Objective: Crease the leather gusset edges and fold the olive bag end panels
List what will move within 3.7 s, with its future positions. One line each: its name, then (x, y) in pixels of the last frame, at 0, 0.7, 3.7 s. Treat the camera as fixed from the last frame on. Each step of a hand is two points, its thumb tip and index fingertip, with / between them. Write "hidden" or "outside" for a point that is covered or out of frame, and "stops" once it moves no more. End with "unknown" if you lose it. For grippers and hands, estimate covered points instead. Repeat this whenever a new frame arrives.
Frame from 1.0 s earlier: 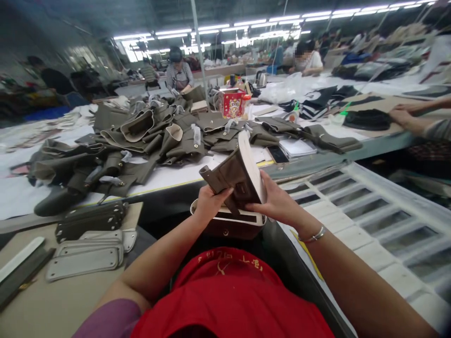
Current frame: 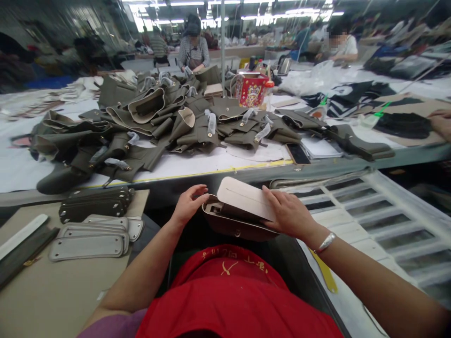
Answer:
olive bag lining with white base: (243, 200) (234, 212) (243, 215)
left hand: (210, 195)/(208, 188) (213, 206)/(210, 190) (210, 203)/(203, 212)
right hand: (262, 218)/(261, 187) (251, 227)/(240, 208) unknown

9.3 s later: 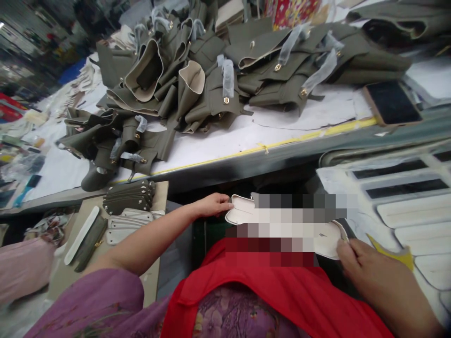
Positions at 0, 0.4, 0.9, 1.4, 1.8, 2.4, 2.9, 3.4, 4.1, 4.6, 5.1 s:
olive bag lining with white base: (283, 226) (278, 224) (271, 221) (270, 219) (282, 230) (281, 223) (275, 228) (284, 231) (281, 229) (274, 226) (273, 225)
olive leather bag shell: (280, 251) (279, 244) (272, 242) (270, 240) (278, 249) (279, 241) (272, 246) (277, 246) (278, 242) (271, 239) (269, 239)
left hand: (236, 206)/(223, 209) (280, 241)/(282, 229) (308, 266)/(324, 243) (308, 265)/(323, 240) (278, 240)/(282, 214) (235, 205)/(225, 208) (270, 213)/(280, 197) (281, 220)/(294, 218) (282, 219)/(287, 220) (256, 211)/(258, 215) (233, 206)/(241, 207)

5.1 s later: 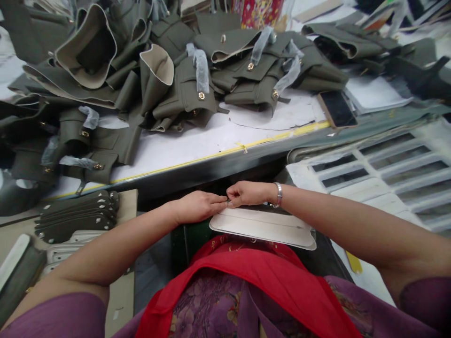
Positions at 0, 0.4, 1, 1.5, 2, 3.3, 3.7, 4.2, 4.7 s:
yellow plastic creasing tool: (352, 259) (352, 259) (352, 259) (352, 259) (352, 259) (352, 259) (352, 259) (370, 257) (358, 245)
left hand: (220, 211)/(228, 210) (233, 224)/(238, 214) (272, 250)/(272, 244) (274, 244)/(269, 240) (274, 239)/(267, 238) (225, 222)/(221, 223) (218, 224)/(222, 218) (288, 247)/(289, 213) (301, 257)/(304, 217)
right hand: (232, 208)/(240, 203) (285, 220)/(291, 218) (305, 260)/(297, 255) (301, 248)/(324, 229) (294, 244)/(291, 259) (236, 225)/(227, 236) (223, 227)/(215, 244) (362, 259)/(364, 259) (352, 248)/(355, 252)

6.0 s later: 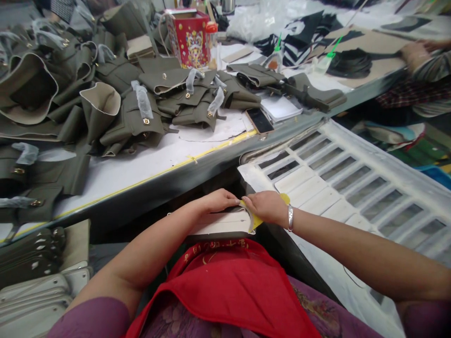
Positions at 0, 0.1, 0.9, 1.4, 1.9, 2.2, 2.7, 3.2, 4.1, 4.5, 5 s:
olive bag lining with white base: (215, 223) (214, 223) (210, 217) (208, 223) stops
olive leather bag shell: (216, 236) (214, 236) (210, 233) (208, 238) (208, 237) (207, 237) (203, 236) (201, 240) (203, 237) (205, 236) (206, 238)
yellow plastic creasing tool: (259, 214) (258, 214) (240, 200) (274, 221) (262, 229) (260, 227) (258, 226) (258, 227) (281, 206) (274, 212) (285, 215)
left hand: (242, 202)/(238, 210) (241, 203)/(236, 212) (219, 210)/(222, 208) (253, 238)/(245, 202) (244, 226)/(247, 200) (242, 221)/(249, 202) (240, 222)/(250, 204) (240, 233)/(245, 206) (240, 234)/(234, 199) (243, 236)/(241, 208) (244, 235)/(241, 206)
right hand: (243, 199)/(251, 204) (241, 200)/(249, 205) (216, 200)/(226, 199) (269, 210)/(273, 212) (259, 217)/(260, 219) (255, 217)/(253, 212) (253, 211)/(256, 217) (251, 214)/(256, 214) (270, 192)/(255, 199) (284, 194)/(261, 208) (291, 197)/(268, 208)

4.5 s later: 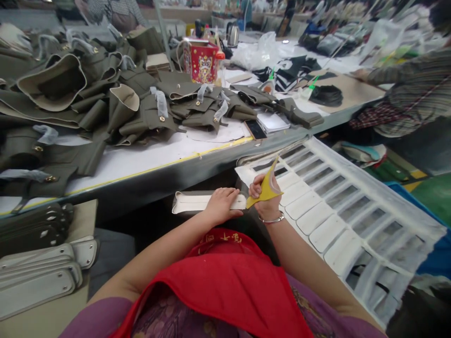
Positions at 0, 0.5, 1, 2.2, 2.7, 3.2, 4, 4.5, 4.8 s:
olive bag lining with white base: (208, 202) (209, 203) (208, 202) (212, 199) (214, 200) (217, 203) (216, 201) (211, 200) (208, 200)
olive leather bag shell: (209, 214) (210, 215) (209, 213) (213, 211) (215, 210) (217, 212) (216, 212) (211, 210) (208, 214)
yellow plastic creasing tool: (267, 190) (276, 190) hidden (193, 180) (183, 178) (188, 183) (194, 191) (201, 193) (213, 192)
left hand: (241, 214)/(240, 192) (242, 213)/(241, 191) (242, 214)/(240, 192) (163, 192)/(181, 190) (165, 194)/(181, 196) (168, 196)/(180, 203) (173, 193)/(181, 196) (176, 190)/(183, 191) (164, 190)/(175, 192)

